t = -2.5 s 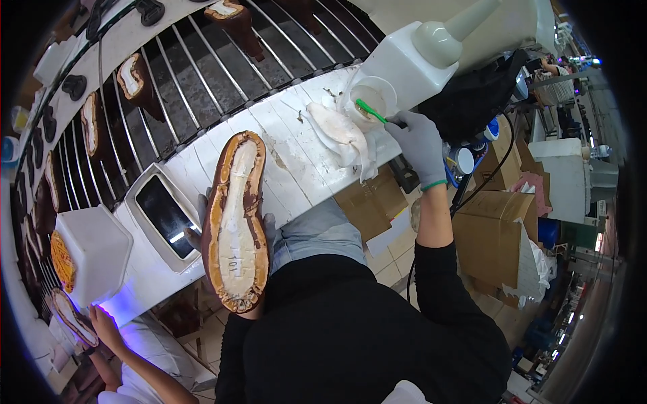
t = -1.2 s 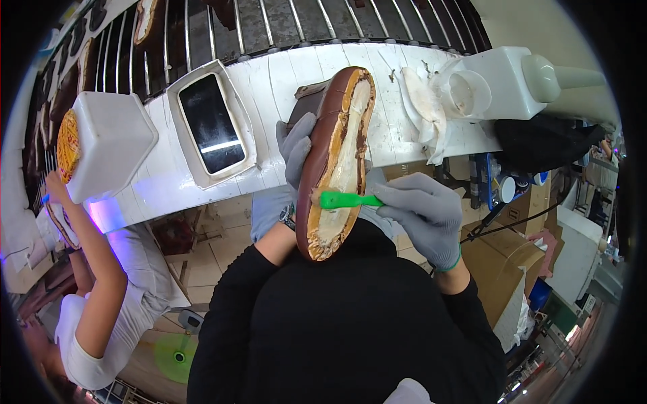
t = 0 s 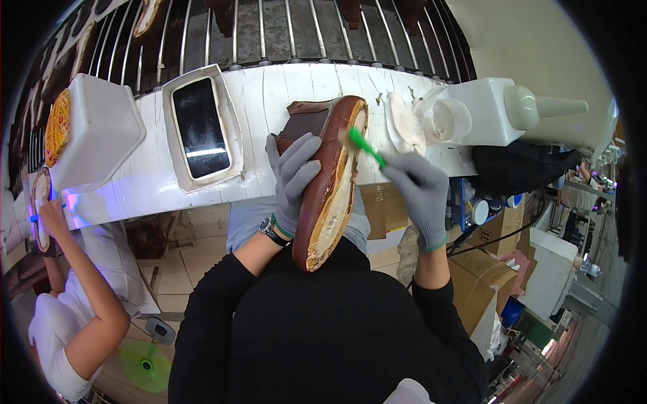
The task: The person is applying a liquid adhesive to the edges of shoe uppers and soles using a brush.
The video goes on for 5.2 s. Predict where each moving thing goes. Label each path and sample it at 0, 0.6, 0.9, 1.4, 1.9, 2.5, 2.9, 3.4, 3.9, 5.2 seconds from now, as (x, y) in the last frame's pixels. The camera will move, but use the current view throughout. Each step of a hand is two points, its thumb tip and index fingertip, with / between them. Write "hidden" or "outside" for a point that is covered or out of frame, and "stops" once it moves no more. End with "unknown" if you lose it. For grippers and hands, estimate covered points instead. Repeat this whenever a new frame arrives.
brown leather ankle boot: (328, 177) (328, 179) (326, 178) (324, 174) (319, 170) (329, 172) (340, 130) (353, 93) (355, 98) (286, 143)
green glue brush: (369, 150) (365, 161) (350, 203) (347, 194) (340, 237) (359, 198) (376, 132) (426, 62) (421, 74) (443, 129)
left hand: (336, 175)/(314, 167) (335, 175)/(317, 164) (344, 178)/(312, 155) (341, 180)/(308, 144) (342, 176)/(312, 132) (352, 193)/(349, 130) (336, 180)/(363, 105) (328, 141)/(360, 107) (331, 143)/(363, 107) (253, 109)/(298, 112)
right hand: (386, 168)/(384, 153) (385, 182)/(380, 171) (374, 216)/(370, 200) (376, 210)/(373, 192) (370, 236)/(365, 221) (386, 214)/(388, 194) (413, 152)/(420, 127) (456, 101)/(457, 79) (466, 104)/(463, 79) (452, 149)/(449, 143)

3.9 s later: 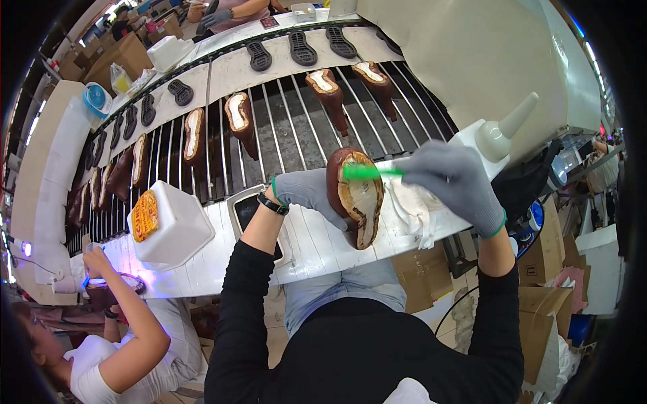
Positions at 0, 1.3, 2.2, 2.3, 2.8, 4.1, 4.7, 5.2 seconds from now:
brown leather ankle boot: (355, 195) (319, 236) (365, 243) (367, 242) (367, 246) (351, 242) (353, 249) (361, 280)
green glue brush: (372, 173) (441, 191) (388, 216) (386, 206) (386, 176) (396, 282) (395, 272) (394, 276)
left hand: (345, 229)/(363, 199) (292, 215)/(325, 212) (349, 222)/(357, 208) (356, 229)/(356, 207) (368, 244)/(358, 212) (332, 211)/(347, 206) (336, 207)/(353, 216) (364, 228)/(377, 229)
right hand: (405, 177)/(398, 163) (452, 206)/(450, 201) (411, 227)/(406, 210) (409, 218)/(405, 202) (416, 187)/(407, 175) (420, 270)/(408, 260) (416, 266)/(406, 255) (413, 267)/(400, 257)

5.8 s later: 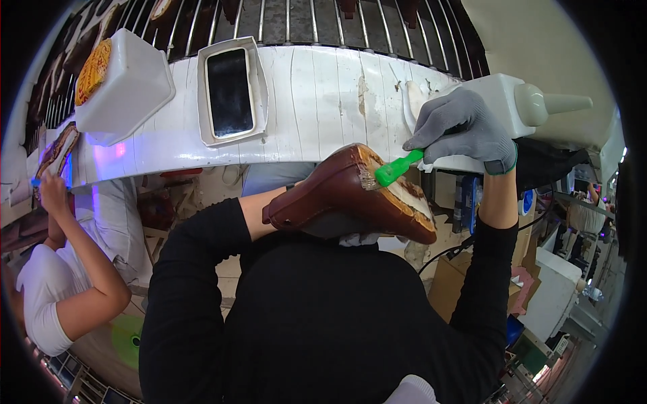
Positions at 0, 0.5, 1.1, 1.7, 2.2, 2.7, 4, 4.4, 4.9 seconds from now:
brown leather ankle boot: (351, 195) (344, 189) (357, 167) (352, 133) (345, 177) (353, 183) (322, 58) (334, 65) (336, 65)
green glue brush: (399, 166) (395, 165) (414, 116) (405, 149) (408, 170) (408, 152) (428, 23) (404, 56) (401, 79)
left hand: (381, 189)/(392, 176) (380, 199)/(394, 173) (361, 98)/(379, 115) (338, 66)/(352, 84) (361, 115)/(375, 125) (394, 176)/(400, 169) (321, 78)/(290, 81) (337, 75)/(303, 57) (338, 73)/(319, 53)
right hand: (425, 160)/(410, 142) (423, 166)/(413, 146) (442, 137)/(433, 126) (437, 155)/(428, 147) (435, 172)/(424, 154) (431, 154)/(420, 133) (466, 67)/(461, 42) (443, 93)/(437, 67) (425, 121)/(424, 95)

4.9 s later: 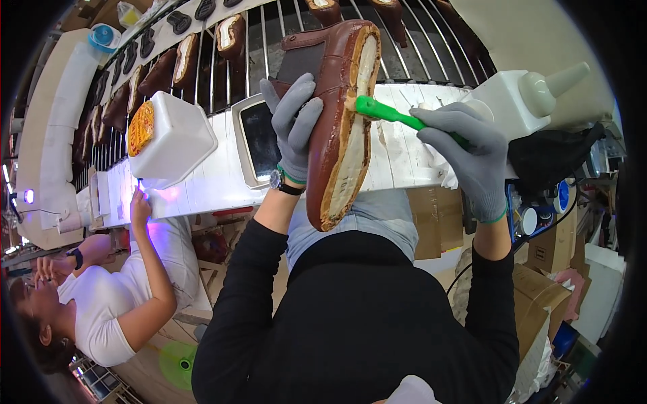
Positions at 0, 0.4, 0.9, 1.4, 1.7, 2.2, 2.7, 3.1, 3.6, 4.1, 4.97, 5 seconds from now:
brown leather ankle boot: (336, 113) (339, 112) (343, 110) (362, 136) (361, 131) (271, 78) (268, 32) stops
green glue brush: (389, 114) (382, 128) (424, 92) (415, 124) (415, 125) (418, 124) (414, 128) (409, 132) (407, 127) (432, 135) (435, 128) (435, 128)
left hand: (343, 117)/(319, 108) (343, 112)/(330, 92) (349, 112)/(330, 85) (355, 181)/(350, 124) (362, 175)/(340, 114) (265, 79)/(272, 83) (266, 15)/(253, 18) (343, 7)/(340, 4) (359, 100)/(352, 79) (363, 121)/(359, 87) (373, 136)/(373, 96) (374, 135)/(374, 95)
right hand: (419, 145)/(411, 123) (414, 149)/(409, 129) (443, 114)/(436, 104) (421, 133)/(407, 133) (419, 132)/(405, 133) (423, 132)/(407, 131) (419, 136)/(405, 134) (415, 137)/(401, 135) (411, 131)/(403, 129) (436, 131)/(433, 125) (315, 125)/(312, 112) (317, 126)/(314, 113)

